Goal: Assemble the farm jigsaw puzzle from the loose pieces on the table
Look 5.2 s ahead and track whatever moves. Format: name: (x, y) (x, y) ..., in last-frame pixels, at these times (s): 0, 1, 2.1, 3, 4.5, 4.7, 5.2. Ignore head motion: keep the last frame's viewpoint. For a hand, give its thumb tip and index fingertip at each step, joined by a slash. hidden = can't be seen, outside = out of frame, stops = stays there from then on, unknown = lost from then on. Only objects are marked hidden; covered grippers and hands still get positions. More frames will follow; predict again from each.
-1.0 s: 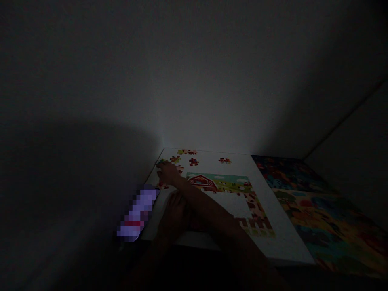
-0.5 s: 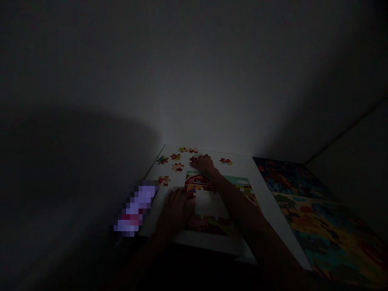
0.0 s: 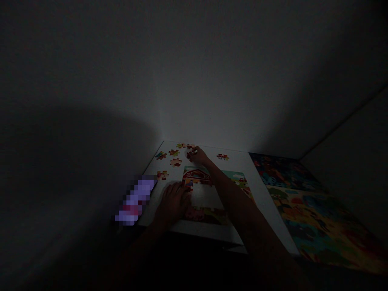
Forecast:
dark red puzzle piece: (191, 155) (196, 188) (200, 188) stops
red and yellow puzzle piece: (222, 157) (222, 157) (222, 156) (223, 158) (211, 188) stops
right hand: (188, 148)/(190, 151) (195, 188)/(192, 185) (226, 155)/(226, 154) (223, 157)/(225, 154) (210, 190)/(205, 184) stops

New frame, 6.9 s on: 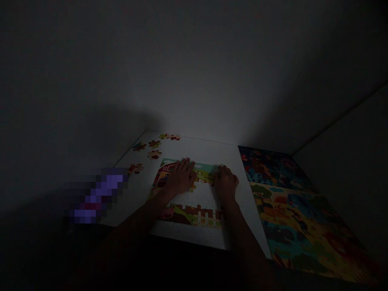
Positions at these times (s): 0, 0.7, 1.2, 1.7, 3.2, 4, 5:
orange and red puzzle piece: (135, 168) (135, 168) (134, 169) (176, 155) (206, 184) (202, 188) (202, 188)
right hand: (218, 173)/(218, 167) (192, 165)/(198, 157) (139, 177)/(140, 166) (174, 154)/(174, 149) (211, 176)/(207, 171) (220, 171)/(217, 168) (150, 160)/(159, 154)

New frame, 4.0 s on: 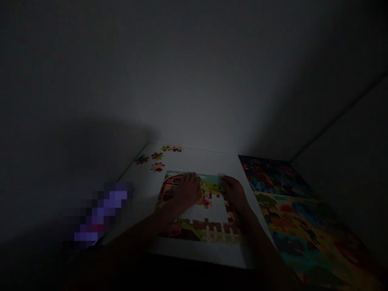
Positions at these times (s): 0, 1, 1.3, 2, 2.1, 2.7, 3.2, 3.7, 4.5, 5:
pale pink puzzle piece: (158, 167) (158, 168) (177, 165) (208, 175) (208, 175) (223, 178) (221, 195) (218, 196) (223, 195) (198, 165)
right hand: (223, 180)/(219, 177) (152, 171)/(161, 165) (176, 163)/(178, 167) (209, 186)/(211, 167) (209, 185)/(211, 167) (224, 176)/(229, 174) (220, 193)/(223, 191) (219, 195)/(220, 193) (227, 194)/(228, 189) (195, 160)/(198, 159)

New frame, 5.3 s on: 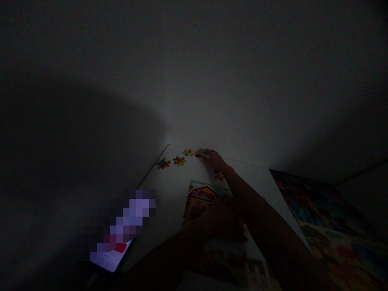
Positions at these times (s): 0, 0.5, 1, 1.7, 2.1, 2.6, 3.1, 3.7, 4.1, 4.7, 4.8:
brown and pink puzzle piece: (199, 154) (207, 164) (263, 214) (256, 225) (255, 224) (252, 223) (253, 224) (260, 226) (259, 224) (256, 225) (256, 226)
right hand: (204, 159)/(202, 156) (205, 165)/(209, 164) (267, 222)/(260, 207) (257, 227)/(251, 221) (253, 227)/(248, 221) (250, 229)/(245, 214) (252, 232)/(252, 219) (263, 221)/(263, 214) (261, 218)/(266, 217) (255, 225)/(257, 223) (255, 225)/(256, 224)

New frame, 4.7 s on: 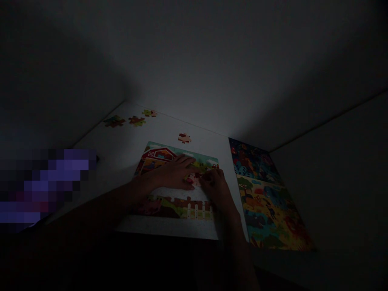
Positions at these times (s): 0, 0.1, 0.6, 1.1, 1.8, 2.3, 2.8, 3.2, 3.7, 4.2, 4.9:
brown and pink puzzle piece: (202, 179) (201, 179) (202, 181) (203, 181) (209, 184) (210, 188) (210, 188) hidden hidden hidden hidden
lime green and pink puzzle piece: (150, 113) (150, 113) (150, 113) (150, 113) (150, 113) (150, 113) (150, 113) (150, 113) (145, 112) (160, 125) (150, 182)
left hand: (191, 188)/(199, 172) (192, 188)/(199, 173) (192, 188)/(199, 175) (196, 185)/(200, 175) (196, 180)/(198, 174) (185, 172)/(191, 162) (142, 170)/(150, 162) stops
right hand: (202, 179)/(204, 178) (201, 179)/(203, 179) (205, 181)/(204, 176) (208, 184)/(203, 180) (213, 182)/(208, 176) (215, 180)/(211, 178) (220, 168)/(220, 161) (182, 141)/(181, 136) (141, 115)/(142, 114) (156, 127)/(158, 125) (149, 179)/(152, 174)

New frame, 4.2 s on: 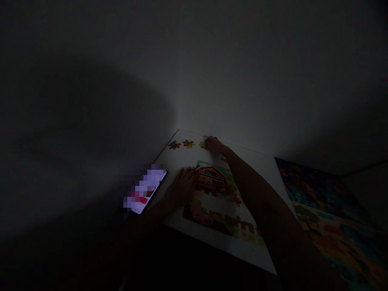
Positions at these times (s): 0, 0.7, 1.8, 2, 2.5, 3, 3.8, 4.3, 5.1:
lime green and pink puzzle piece: (204, 144) (205, 193) (209, 195) (209, 193) (207, 194) (206, 198) (214, 190) stops
right hand: (202, 146)/(203, 144) (206, 191)/(206, 186) (212, 195)/(216, 190) (214, 195)/(213, 182) (212, 197)/(211, 187) (215, 201)/(217, 196) (218, 192)/(215, 179) (219, 186)/(218, 179) (221, 186)/(216, 175)

